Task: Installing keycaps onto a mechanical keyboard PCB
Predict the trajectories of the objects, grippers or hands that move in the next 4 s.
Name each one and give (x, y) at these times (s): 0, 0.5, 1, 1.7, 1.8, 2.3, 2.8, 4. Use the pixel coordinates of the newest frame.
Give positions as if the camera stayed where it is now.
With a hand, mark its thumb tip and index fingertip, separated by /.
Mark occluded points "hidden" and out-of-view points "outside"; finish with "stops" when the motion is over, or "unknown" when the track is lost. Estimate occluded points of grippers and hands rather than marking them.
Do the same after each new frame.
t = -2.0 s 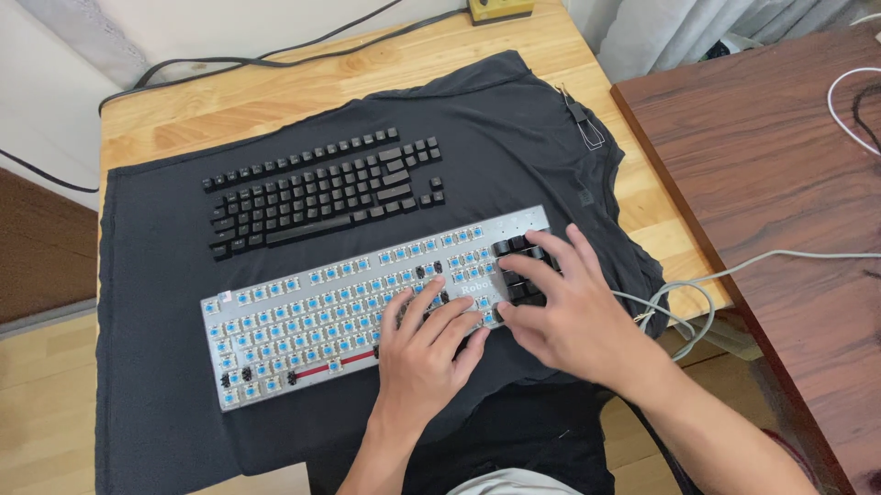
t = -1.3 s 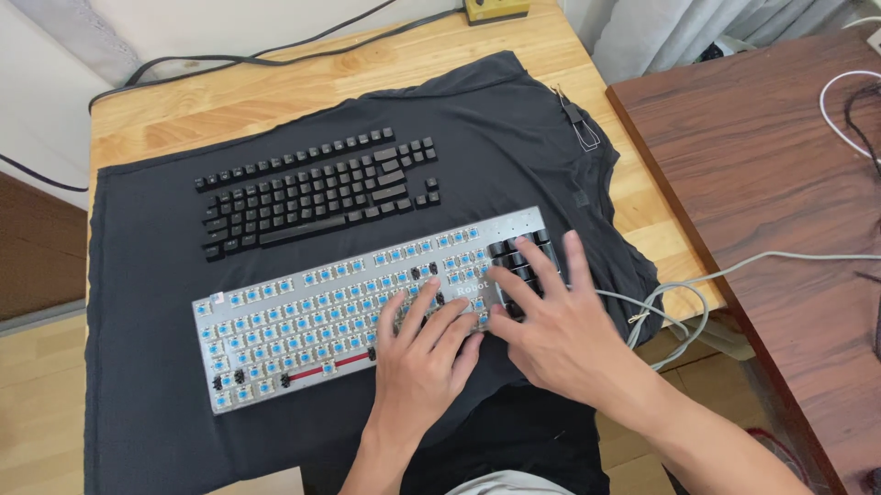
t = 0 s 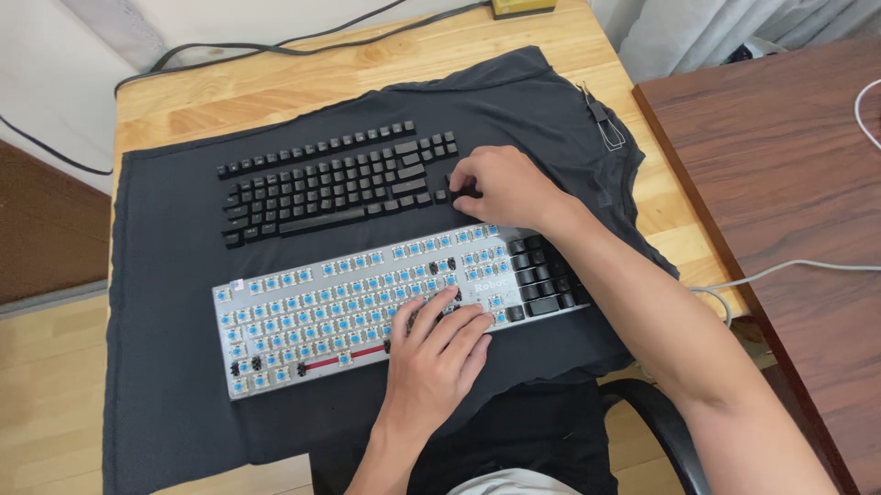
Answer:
black keycap: (457, 194) (494, 252) (504, 313) stops
black keycap: (440, 195) (440, 195) (440, 195) (440, 195) (440, 195) (440, 195) (440, 195) (485, 306)
left hand: (485, 332)/(490, 320) (476, 329)/(497, 316) (486, 330)/(489, 318) (489, 330)/(480, 322) (488, 330)/(476, 320) (488, 330)/(476, 322) (485, 331)/(475, 321) (482, 332)/(467, 309)
right hand: (459, 204)/(455, 192) (499, 258)/(500, 251) (509, 322)/(511, 315) (509, 323)/(506, 317) (516, 319)/(506, 317) (510, 320)/(505, 319) (477, 211)/(474, 203) (491, 317)/(488, 298)

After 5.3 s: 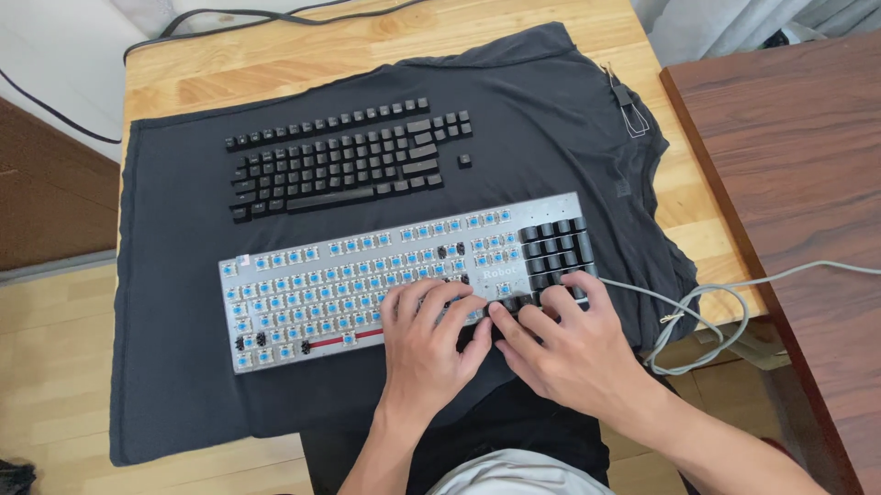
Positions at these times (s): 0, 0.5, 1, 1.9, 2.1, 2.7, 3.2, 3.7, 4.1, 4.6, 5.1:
black keycap: (465, 161) (465, 161) (465, 161) (471, 158) (499, 232) (506, 290) stops
left hand: (488, 312)/(480, 306) (491, 321)/(476, 303) (489, 320)/(476, 304) (508, 322)/(490, 288) (512, 309)/(497, 261) (509, 308)/(499, 280) (508, 309)/(498, 281) (510, 309)/(497, 281) (509, 309)/(497, 281) (509, 307)/(493, 280) (507, 308)/(492, 287)
right hand: (494, 333)/(497, 307) (500, 404)/(495, 344) (516, 328)/(515, 322) (476, 172)/(473, 155) (505, 238)/(504, 233) (512, 300)/(512, 292) (512, 289)/(512, 289) (512, 285)/(516, 285) (512, 286)/(514, 288) (505, 285)/(514, 293) (504, 282)/(515, 289)

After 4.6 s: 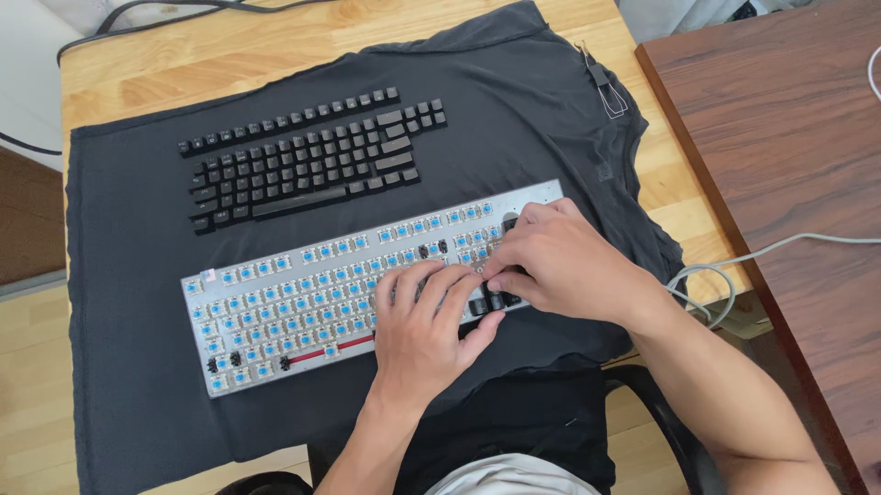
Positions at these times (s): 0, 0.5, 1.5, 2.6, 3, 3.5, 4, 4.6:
black keycap: (440, 118) (440, 118) (440, 118) (438, 118) (442, 118) (505, 187) (498, 246) (495, 248)
left hand: (497, 306)/(479, 278) (495, 307)/(478, 286) (495, 303)/(486, 295) (497, 306)/(488, 293) (497, 307)/(490, 294) (502, 325)/(483, 272) (487, 262)/(486, 224) (478, 264)/(477, 226)
right hand: (491, 281)/(501, 289) (490, 279)/(501, 284) (494, 275)/(497, 274) (442, 125)/(442, 125) (451, 132)/(446, 113) (509, 183)/(506, 184) (507, 248)/(504, 253) (503, 255)/(504, 258)

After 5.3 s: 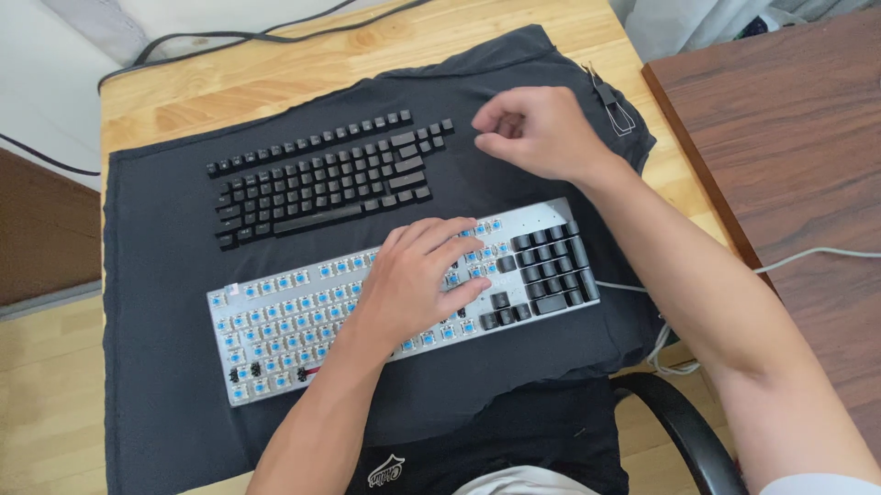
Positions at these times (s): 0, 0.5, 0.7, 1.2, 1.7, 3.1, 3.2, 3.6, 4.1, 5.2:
black keycap: (447, 125) (447, 125) (453, 124) (498, 214) (504, 247) stops
black keycap: (438, 142) (438, 142) (438, 142) (438, 142) (438, 142) (438, 142) (438, 142) (438, 142) (455, 143) (493, 266)
left hand: (483, 283)/(479, 250) (483, 281)/(479, 250) (484, 282)/(479, 250) (482, 281)/(482, 239) (481, 282)/(481, 242) (471, 279)/(461, 230) stops
right hand: (481, 141)/(479, 131) (450, 135)/(443, 110) (453, 133)/(451, 118) (499, 223)/(495, 210) (507, 252)/(509, 240) (491, 230)/(489, 224) (467, 184)/(470, 180) (443, 156)/(448, 136) (458, 152)/(462, 141) (493, 274)/(493, 261)

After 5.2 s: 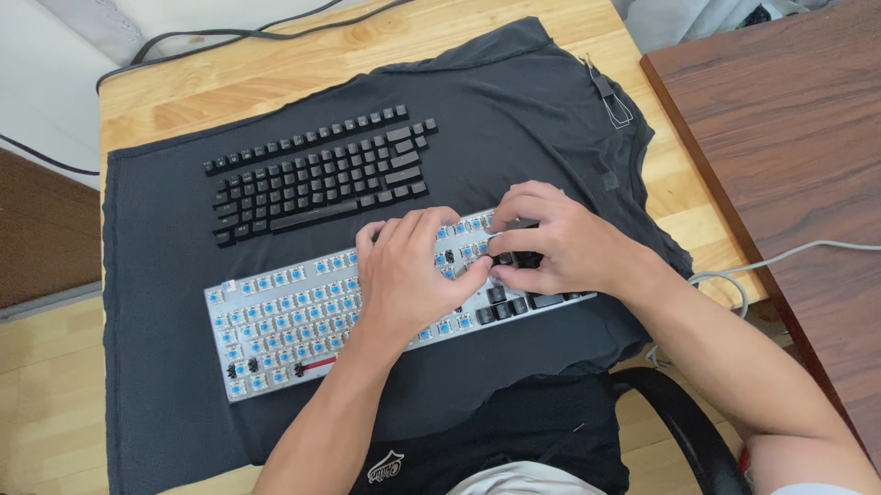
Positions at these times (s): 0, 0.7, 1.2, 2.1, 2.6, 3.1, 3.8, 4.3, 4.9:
black keycap: (429, 125) (429, 125) (429, 125) (478, 196) (482, 243) stops
left hand: (484, 264)/(455, 222) (486, 263)/(456, 221) (486, 264)/(456, 219) (472, 247)/(457, 215) (477, 243)/(457, 217) (482, 244)/(457, 216) (480, 246)/(459, 218) (476, 245)/(457, 219) (484, 245)/(455, 220)
right hand: (489, 269)/(488, 256) (516, 189)/(512, 187) (443, 138)/(432, 114) (484, 211)/(475, 193) (486, 256)/(473, 238) (487, 244)/(474, 219) (487, 205)/(481, 182) (489, 199)/(485, 180) (471, 162)/(468, 149)

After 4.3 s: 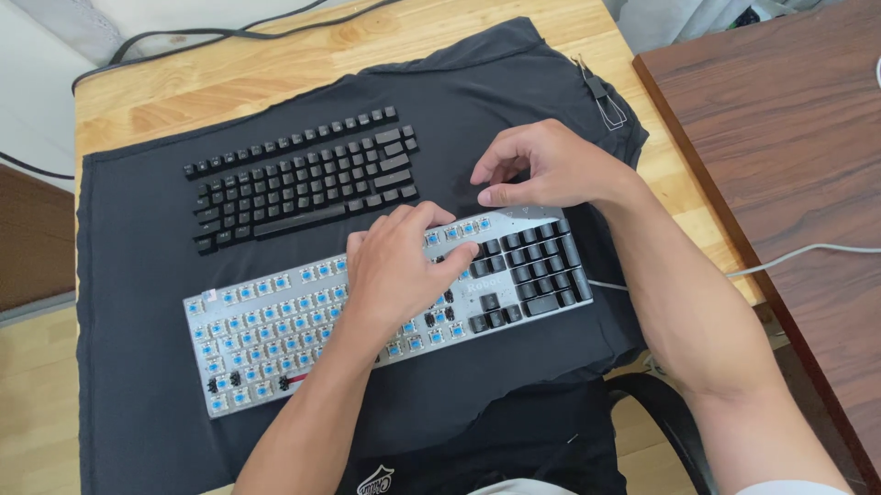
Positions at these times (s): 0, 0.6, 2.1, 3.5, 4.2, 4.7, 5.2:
black keycap: (412, 144) (412, 144) (430, 159) (463, 273) stops
left hand: (469, 250)/(449, 223) (477, 250)/(447, 225) (460, 281)/(450, 217) (455, 278)/(446, 220) (462, 275)/(445, 219) (463, 273)/(447, 221) (465, 268)/(448, 224)
right hand: (482, 203)/(478, 183) (463, 165)/(460, 151) (442, 163)/(435, 153) (469, 270)/(472, 270) (468, 261)/(466, 260) (514, 179)/(510, 161) (425, 147)/(419, 124)

